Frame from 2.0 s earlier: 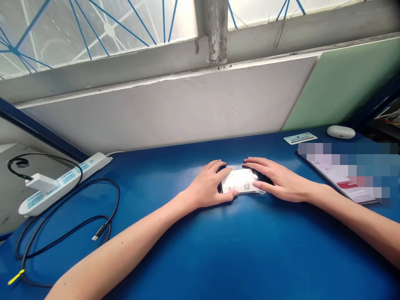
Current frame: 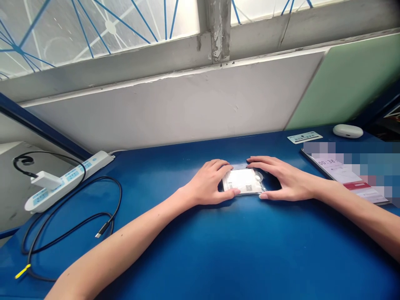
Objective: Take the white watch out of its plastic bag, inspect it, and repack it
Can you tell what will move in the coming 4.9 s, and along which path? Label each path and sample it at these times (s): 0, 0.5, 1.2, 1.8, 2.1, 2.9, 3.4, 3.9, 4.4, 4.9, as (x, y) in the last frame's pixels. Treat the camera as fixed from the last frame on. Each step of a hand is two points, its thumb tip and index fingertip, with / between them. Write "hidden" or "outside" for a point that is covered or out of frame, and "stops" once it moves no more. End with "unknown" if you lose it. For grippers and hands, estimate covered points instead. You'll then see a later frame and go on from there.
left hand: (238, 193)/(236, 171) (243, 201)/(243, 177) (242, 197)/(240, 177) (241, 197)/(241, 174) (241, 197)/(240, 173) (240, 196)/(239, 174) (238, 195)/(237, 174) stops
right hand: (261, 197)/(247, 167) (251, 191)/(241, 175) (254, 186)/(238, 174) (257, 182)/(238, 171) (258, 182)/(238, 172) (261, 176)/(243, 171) (258, 180)/(248, 176) (257, 183)/(251, 183) (255, 183)/(247, 177) (253, 184)/(249, 180)

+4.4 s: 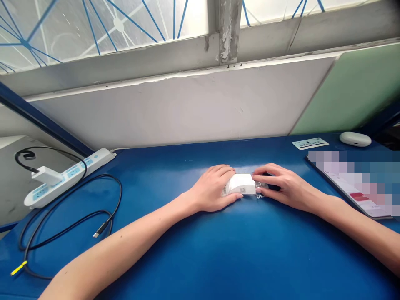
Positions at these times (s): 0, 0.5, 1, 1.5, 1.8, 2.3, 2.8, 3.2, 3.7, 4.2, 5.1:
white wristwatch: hidden hidden hidden hidden hidden hidden hidden (259, 181) (265, 182) (260, 175) (260, 168)
left hand: (241, 198)/(240, 176) (243, 200)/(239, 176) (243, 200)/(240, 176) (242, 199)/(238, 174) (240, 197)/(236, 175) (241, 198)/(237, 175) (241, 199)/(238, 175) (241, 198)/(238, 175) (241, 199)/(238, 176) (241, 197)/(237, 175) (242, 181)/(227, 143)
right hand: (259, 188)/(250, 182) (257, 189)/(252, 185) (257, 187)/(250, 185) (258, 185)/(253, 185) (260, 185)/(251, 178) (265, 182)/(256, 179) (258, 189)/(253, 177) (259, 187)/(256, 181) (264, 189)/(259, 174) (262, 181)/(255, 175) (265, 173)/(259, 165)

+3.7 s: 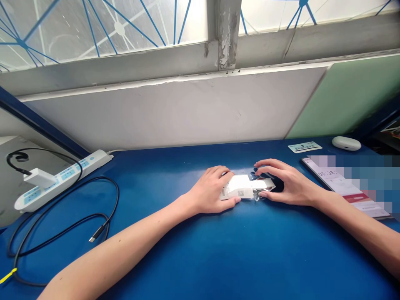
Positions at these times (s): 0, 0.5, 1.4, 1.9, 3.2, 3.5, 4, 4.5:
clear plastic bag with white label: (240, 187) (240, 186) (241, 195) stops
white wristwatch: (262, 184) (258, 178) (257, 171) (247, 172) (237, 148) (234, 144) (232, 143) (237, 137)
left hand: (240, 202)/(236, 179) (240, 199)/(236, 178) (240, 184)/(226, 147) (238, 180)/(241, 181) (251, 176)/(264, 189) (246, 168)/(257, 181) (245, 168)/(255, 180) (243, 166)/(247, 170)
right hand: (261, 191)/(256, 177) (260, 184)/(253, 178) (262, 176)/(257, 168) (243, 172)/(243, 167) (231, 128)/(211, 139) (236, 124)/(211, 140) (235, 130)/(213, 138) (237, 122)/(231, 129)

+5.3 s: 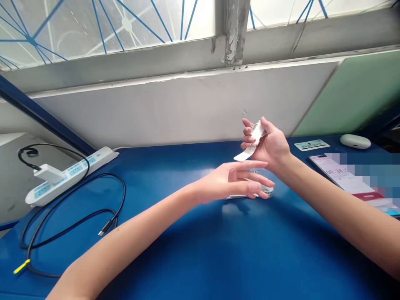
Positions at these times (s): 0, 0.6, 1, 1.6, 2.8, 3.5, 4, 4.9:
white wristwatch: (257, 133) (241, 136) (236, 140) (233, 144) (242, 148) (240, 149) (251, 162) (259, 174)
left hand: (267, 189)/(275, 170) (238, 148)/(243, 160) (245, 160)/(237, 153) (246, 157)/(240, 167) (245, 162)/(257, 174) (242, 162)/(250, 170) (240, 170)/(244, 171) (246, 192)/(246, 174)
right hand: (261, 117)/(247, 120) (243, 123)/(240, 126) (235, 132)/(232, 135) (234, 136)/(228, 134) (241, 124)/(224, 132) (239, 128)/(225, 133) (266, 165)/(253, 158) (272, 180)/(263, 172)

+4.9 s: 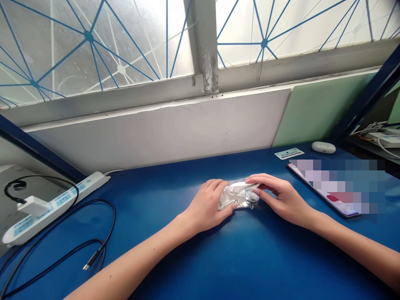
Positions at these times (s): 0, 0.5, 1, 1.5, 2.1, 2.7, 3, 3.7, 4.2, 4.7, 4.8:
white wristwatch: (244, 187) (246, 183) (254, 187) (257, 189) (257, 190) (252, 190) (254, 189) (250, 191) (250, 190) hidden hidden
right hand: (255, 191)/(247, 185) (259, 187)/(251, 182) (269, 191)/(261, 186) (272, 192)/(264, 187) (263, 196)/(255, 192) (261, 195)/(250, 188) (264, 194)/(255, 187) (259, 196)/(249, 192) (259, 194)/(251, 190) (259, 206)/(247, 194) (258, 208)/(245, 192)

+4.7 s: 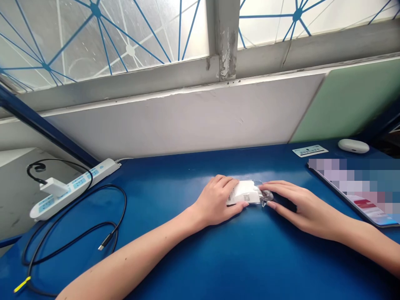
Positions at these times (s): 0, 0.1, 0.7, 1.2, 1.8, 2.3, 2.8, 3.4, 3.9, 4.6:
right hand: (273, 205)/(259, 190) (271, 207)/(257, 188) (266, 215)/(254, 187) (277, 190)/(269, 181) (272, 205)/(260, 187) (269, 205)/(256, 189) (268, 204)/(253, 189) (255, 217)/(248, 188) (256, 217)/(246, 187) (254, 207)/(243, 190)

